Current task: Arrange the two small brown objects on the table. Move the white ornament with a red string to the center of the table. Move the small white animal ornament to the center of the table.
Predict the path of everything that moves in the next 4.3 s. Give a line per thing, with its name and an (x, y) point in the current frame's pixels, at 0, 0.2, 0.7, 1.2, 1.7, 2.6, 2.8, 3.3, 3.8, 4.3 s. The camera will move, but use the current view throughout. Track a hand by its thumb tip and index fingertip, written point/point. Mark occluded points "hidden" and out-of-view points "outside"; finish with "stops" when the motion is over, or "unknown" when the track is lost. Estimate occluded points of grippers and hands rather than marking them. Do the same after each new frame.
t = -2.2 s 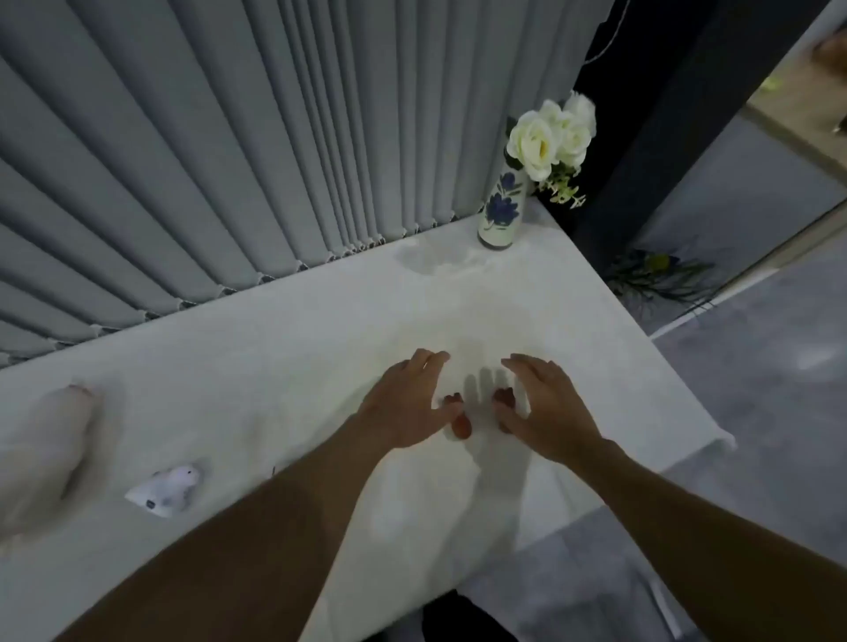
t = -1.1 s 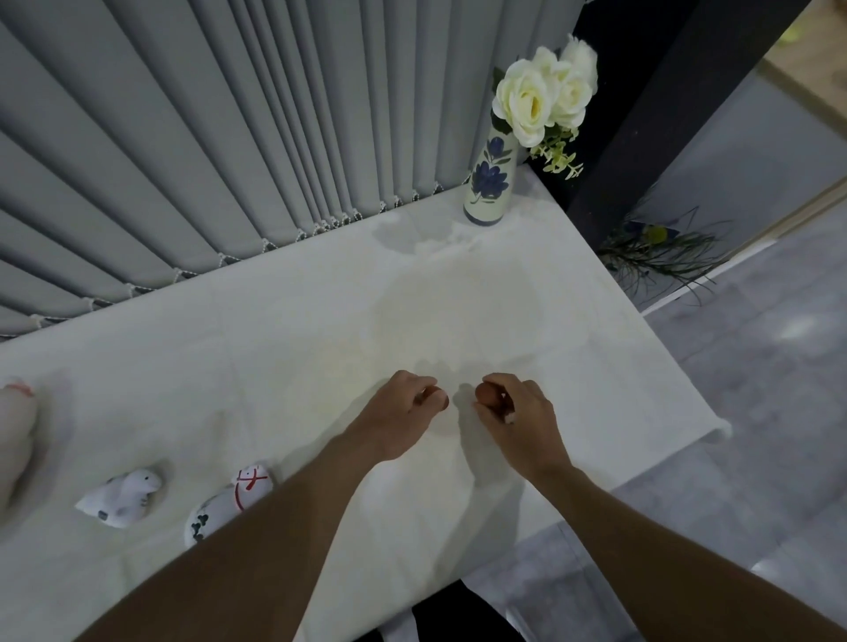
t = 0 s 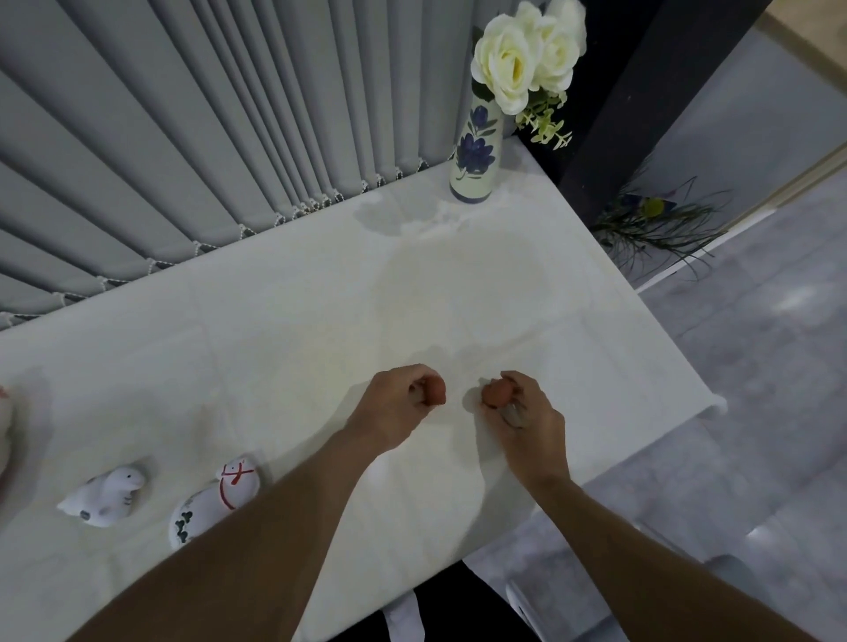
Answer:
white ornament with red string: (213, 503) (213, 503) (213, 503) (213, 503) (224, 541) (272, 472) (273, 466) (282, 455) stops
left hand: (423, 406)/(437, 397) (420, 408)/(433, 398) (400, 432)/(391, 373) (303, 493)/(278, 427) (255, 506)/(228, 459) (272, 477)/(252, 450) (266, 490)/(254, 436) (98, 509)/(63, 461) (108, 503)/(85, 466) (105, 504)/(80, 488)
right hand: (485, 406)/(500, 377) (485, 407)/(498, 380) (477, 437)/(516, 403) (380, 497)/(441, 447) (360, 497)/(426, 442) (361, 495)/(425, 443) (352, 501)/(420, 450) (181, 609)/(203, 532) (169, 600)/(187, 517) (168, 598)/(188, 517)

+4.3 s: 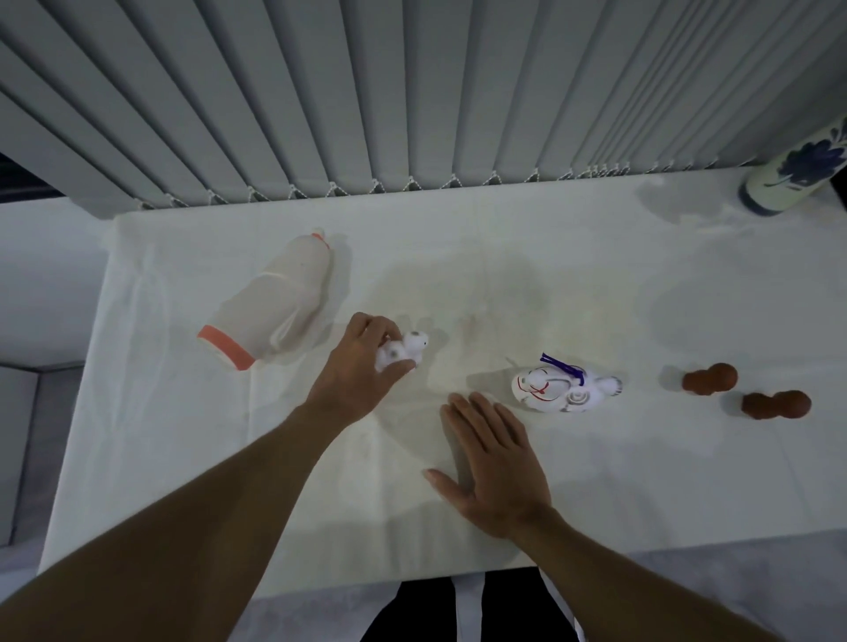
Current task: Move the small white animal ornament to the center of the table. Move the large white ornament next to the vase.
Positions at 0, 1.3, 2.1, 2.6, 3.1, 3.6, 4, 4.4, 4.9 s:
small white animal ornament: (402, 349) (390, 366) stops
large white doll ornament: (271, 303) (278, 293) (460, 190) (527, 212) (726, 173) (783, 167) (749, 152) (751, 160) (757, 151)
left hand: (413, 364)/(395, 343) (300, 334)/(259, 284) (500, 235)/(443, 170) (566, 255)/(522, 185) (761, 213)/(741, 142) (818, 191)/(808, 138) (777, 170)/(762, 122) (761, 189)/(738, 147) (758, 315)/(739, 289)
right hand: (432, 464)/(451, 404) (432, 465)/(450, 405) (481, 308)/(525, 251) (545, 312)/(578, 257) (659, 246)/(735, 200) (727, 216)/(792, 180) (698, 195)/(762, 168) (696, 205)/(760, 177) (784, 273)/(798, 261)

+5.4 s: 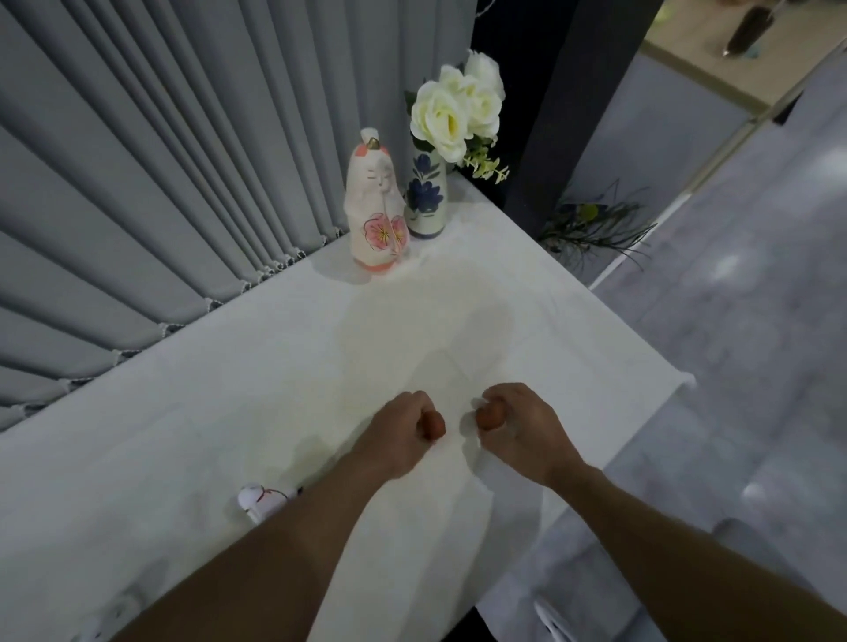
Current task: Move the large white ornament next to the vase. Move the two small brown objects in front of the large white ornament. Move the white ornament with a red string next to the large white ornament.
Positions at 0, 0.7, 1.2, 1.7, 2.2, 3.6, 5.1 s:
small brown clay figurine: (431, 425) (409, 287) (412, 265) stops
small brown clay figurine: (491, 416) (451, 278) (447, 256) (446, 260) (445, 256) (440, 262) (440, 262)
white ornament with red string: (267, 506) (267, 506) (267, 506) (267, 506) (267, 506) (267, 506) (368, 289)
left hand: (424, 439)/(433, 430) (411, 302)/(409, 291) (415, 277)/(409, 266) (416, 278)/(409, 265) (413, 276)/(411, 266) (343, 520)/(349, 458) (374, 308)/(366, 274)
right hand: (481, 430)/(484, 405) (455, 301)/(444, 283) (445, 274)/(448, 252) (440, 276)/(450, 255) (451, 268)/(451, 251) (394, 443)/(426, 394) (404, 348)/(437, 314)

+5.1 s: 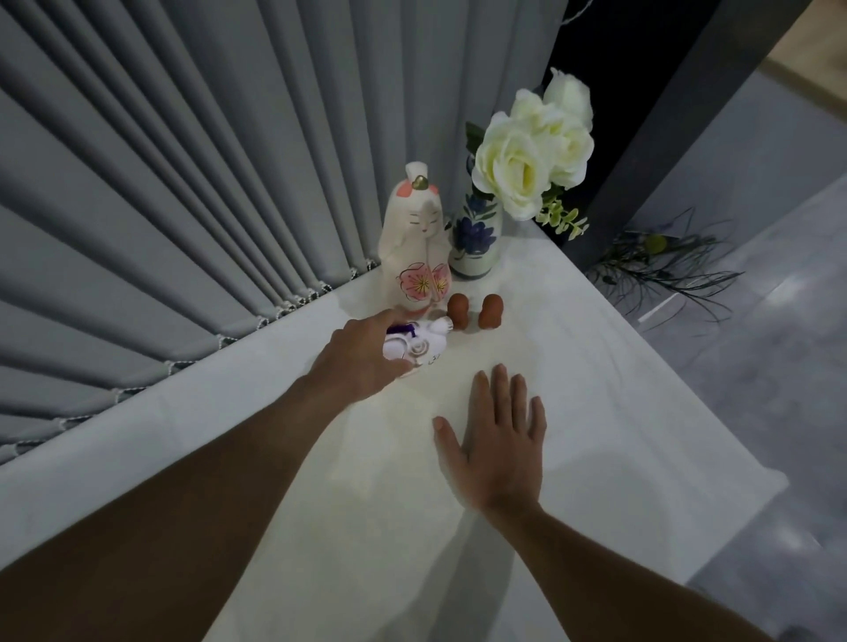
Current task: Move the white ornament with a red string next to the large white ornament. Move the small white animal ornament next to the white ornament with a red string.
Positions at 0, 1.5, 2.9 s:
small white animal ornament: hidden outside (349, 355)
left hand: (417, 365)/(412, 322) outside (323, 360)/(351, 348)
right hand: (446, 412)/(486, 372) (257, 588)/(301, 502) (389, 434)/(444, 393)

